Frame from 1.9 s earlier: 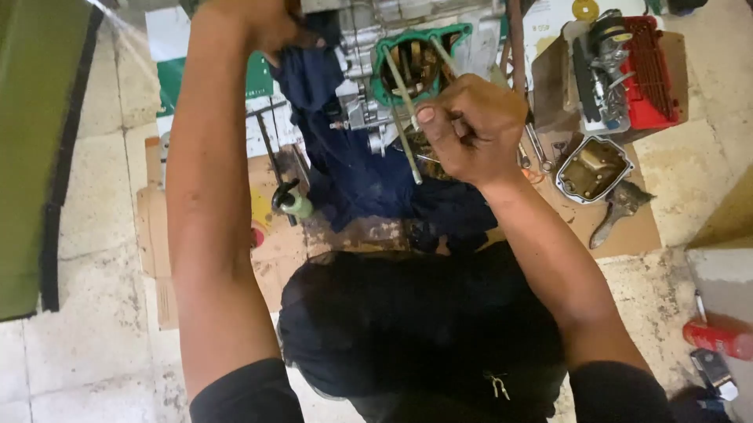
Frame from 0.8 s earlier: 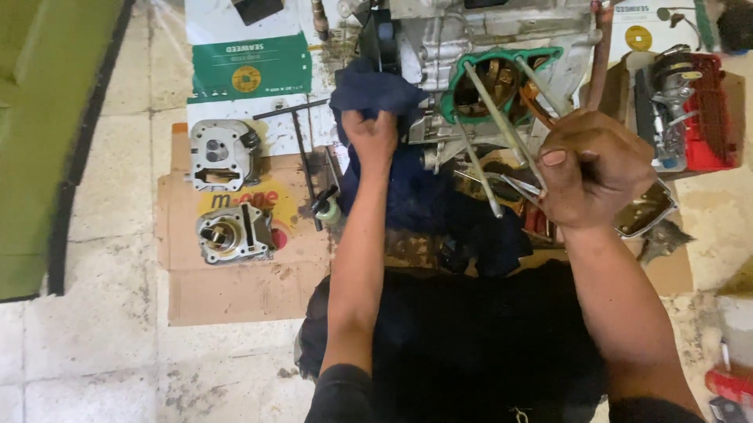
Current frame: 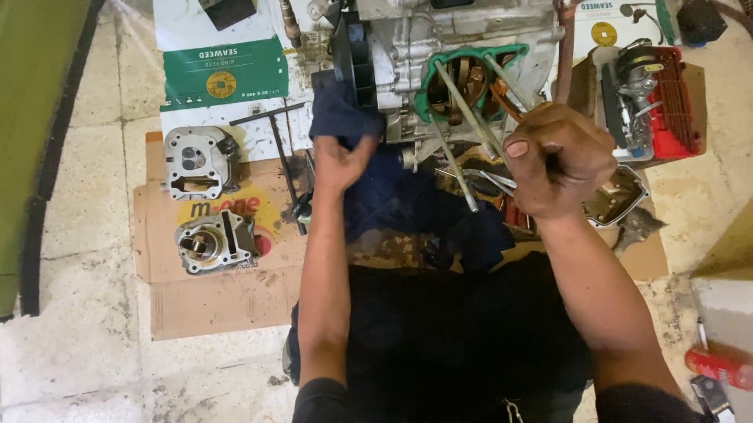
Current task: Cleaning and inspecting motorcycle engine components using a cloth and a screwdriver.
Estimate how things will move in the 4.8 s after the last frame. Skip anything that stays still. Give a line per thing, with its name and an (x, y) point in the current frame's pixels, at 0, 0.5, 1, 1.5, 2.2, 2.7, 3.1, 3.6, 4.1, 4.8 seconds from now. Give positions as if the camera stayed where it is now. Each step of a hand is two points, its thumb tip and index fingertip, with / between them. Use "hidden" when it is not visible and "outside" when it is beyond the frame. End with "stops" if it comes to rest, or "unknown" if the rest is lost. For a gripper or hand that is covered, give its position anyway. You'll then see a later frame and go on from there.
dark blue cloth: (382, 176) (388, 180) (369, 158) (376, 175) (386, 177) (384, 179) (388, 173) (388, 176) (394, 168) (378, 141)
black finned flywheel fan: (356, 65) (358, 64) (358, 57) (358, 75) (365, 73) (361, 59) (362, 52) (366, 61) (391, 45) (377, 49)
left hand: (369, 128)/(362, 126) (371, 118)/(359, 101) (373, 124)/(367, 112) (317, 59)/(305, 41) (325, 51)/(344, 44) (347, 110)/(361, 108) (363, 80)/(350, 78) (369, 104)/(341, 98) (390, 78)/(356, 109) (394, 126)/(371, 114)
right hand: (515, 137)/(520, 152) (509, 144)/(522, 162) (507, 144)/(518, 167) (516, 141)/(515, 160) (524, 145)/(523, 159) (524, 143)/(519, 165) (523, 147)/(524, 164) (525, 141)/(521, 162) (528, 143)/(531, 160) (524, 143)/(523, 167)

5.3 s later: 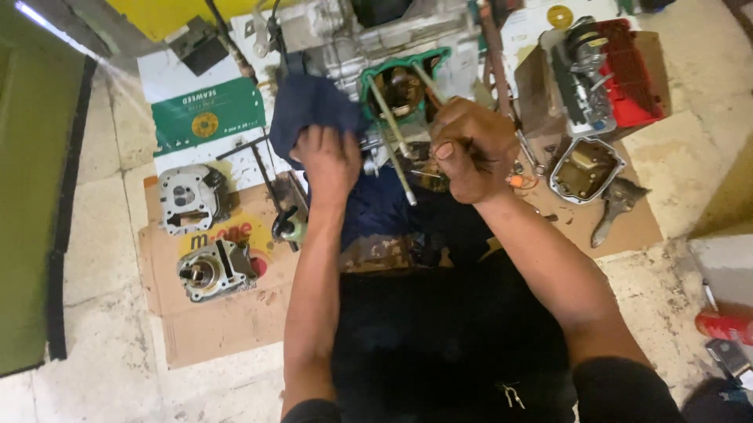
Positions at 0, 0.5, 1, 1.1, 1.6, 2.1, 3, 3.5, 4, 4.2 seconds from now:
dark blue cloth: (341, 135) (358, 161) (348, 196) (345, 193) (399, 230) (373, 298) (455, 257) (441, 250) (399, 225) (394, 238)
black finned flywheel fan: (296, 68) (308, 101) stops
left hand: (349, 136)/(340, 138) (356, 156)/(355, 177) (257, 189)/(261, 174) (238, 171)/(235, 169) (396, 264)/(396, 248) (405, 262)/(400, 255) (472, 249)/(471, 234) (446, 204)/(448, 205) (363, 205)/(350, 195) (308, 133)/(276, 124)
right hand: (437, 147)/(431, 159) (489, 135)/(452, 154) (483, 139)/(447, 156) (481, 139)/(447, 156) (525, 150)/(514, 151) (476, 236)/(484, 223) (501, 213)/(499, 211) (456, 250)/(463, 241) (401, 180)/(406, 162) (394, 171)/(398, 155)

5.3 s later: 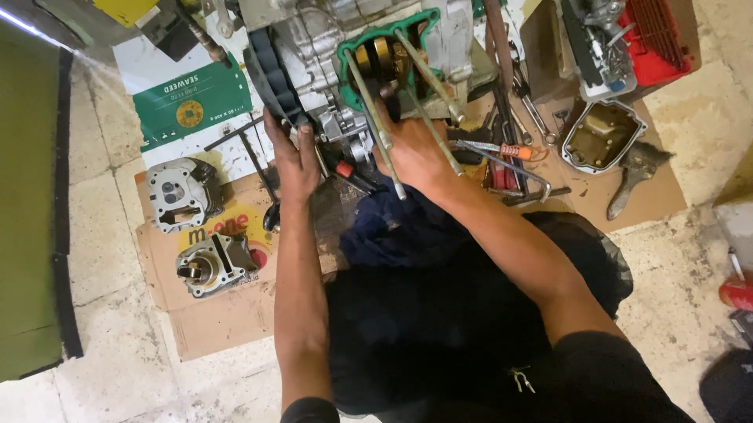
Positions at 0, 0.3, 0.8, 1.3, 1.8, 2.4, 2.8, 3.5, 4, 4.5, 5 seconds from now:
dark blue cloth: (394, 223) (393, 225) (395, 226) (395, 226) (395, 225) (397, 226) (398, 227) (399, 214) (403, 206) (391, 218) (383, 215)
black finned flywheel fan: (273, 80) (267, 76) (268, 77) (273, 78) (270, 76) (267, 73) (272, 76) (271, 77) (261, 70) (274, 77) (275, 75)
left hand: (301, 127)/(264, 102) (280, 98)/(246, 77) (281, 90)/(251, 72) (302, 121)/(255, 104) (278, 93)/(282, 90) (268, 66)/(270, 70) (290, 119)/(281, 100) (292, 116)/(271, 100) (258, 44)/(239, 41) (254, 37)/(230, 38) (250, 49)/(256, 62)
right hand: (379, 148)/(373, 106) (377, 149)/(373, 105) (378, 148)/(371, 103) (377, 149)/(371, 97) (375, 148)/(373, 98) (375, 151)/(373, 105) (377, 154)/(373, 108) (405, 154)/(404, 121) (445, 142)/(451, 140) (370, 157)/(392, 121) (351, 138)/(393, 87)

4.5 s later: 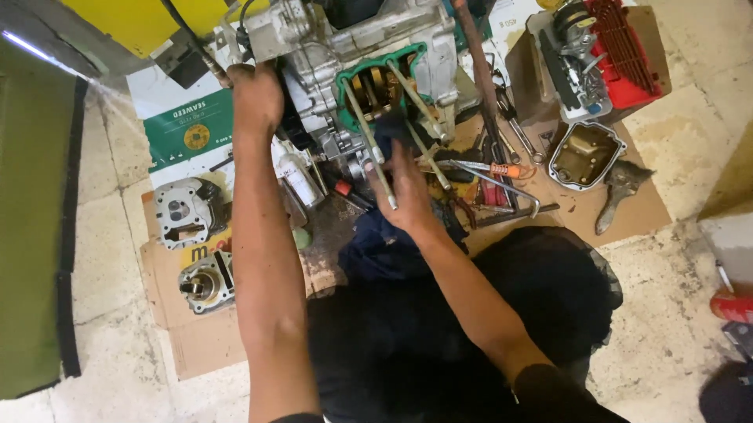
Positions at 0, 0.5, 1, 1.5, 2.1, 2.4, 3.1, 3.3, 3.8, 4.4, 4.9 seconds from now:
dark blue cloth: (386, 229) (379, 228) (384, 229) (383, 231) (383, 233) (381, 233) (381, 234) (382, 233) (394, 232) (393, 244) (393, 244)
left hand: (261, 69)/(240, 70) (257, 80)/(262, 90) (280, 99)/(247, 83) (262, 100)/(254, 97) (299, 160)/(278, 143) (261, 80)/(264, 90) (280, 122)/(278, 122) (262, 84)/(267, 104) (249, 61)/(249, 71) (260, 79)/(260, 77) (256, 79)/(262, 79)
right hand: (366, 174)/(386, 141) (348, 158)/(387, 111) (357, 162)/(389, 110) (358, 161)/(378, 110) (359, 164)/(388, 107) (357, 159)/(385, 101) (349, 145)/(375, 112) (355, 162)/(385, 124) (410, 206)/(420, 184) (388, 152)/(391, 133) (395, 164)/(392, 145)

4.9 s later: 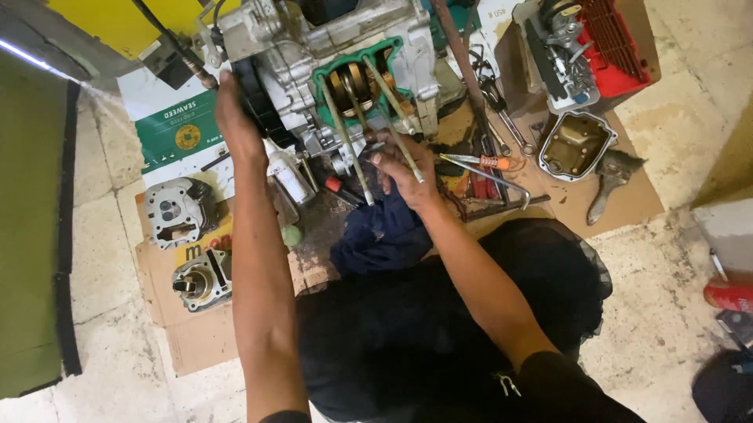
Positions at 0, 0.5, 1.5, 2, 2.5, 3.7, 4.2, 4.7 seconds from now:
dark blue cloth: (380, 235) (380, 235) (397, 208) (404, 208) (422, 210) (441, 204) (450, 215) (437, 200)
small red-handled screwdriver: hidden hidden (494, 196) (455, 246) (440, 245) (460, 242) (475, 194) (435, 117)
left hand: (232, 74)/(241, 74) (243, 76)/(228, 83) (426, 244)/(422, 238) (412, 228)/(408, 225) (412, 215)/(404, 212) (447, 251)/(457, 228) (441, 168)/(444, 173) (421, 122)/(431, 128)
right hand: (378, 156)/(375, 137) (370, 165)/(373, 133) (485, 207)/(490, 194) (444, 248)/(448, 249) (422, 249)/(451, 249) (451, 242)/(447, 231) (468, 195)/(466, 181) (431, 123)/(433, 123)

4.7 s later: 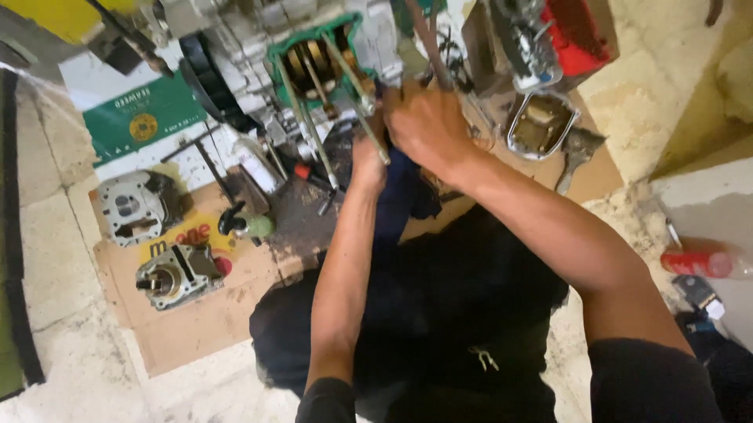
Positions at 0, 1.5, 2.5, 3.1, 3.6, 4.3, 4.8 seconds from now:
dark blue cloth: (402, 188) (394, 181) (462, 183) (452, 172) (447, 178) (435, 190) (433, 193)
small red-handled screwdriver: (398, 103) (456, 206) (496, 197) (494, 194) (442, 164) (447, 182) (441, 227)
left hand: (384, 109)/(396, 115) (402, 216)/(409, 218) (452, 191)/(449, 164) (442, 173)/(429, 157) (418, 200)/(415, 185) (407, 214)/(399, 201) (437, 243)/(428, 204)
right hand: (395, 110)/(396, 109) (449, 205)/(449, 197) (497, 187)/(492, 192) (497, 182)/(485, 184) (432, 184)/(449, 159) (427, 199)/(440, 180) (432, 238)/(441, 234)

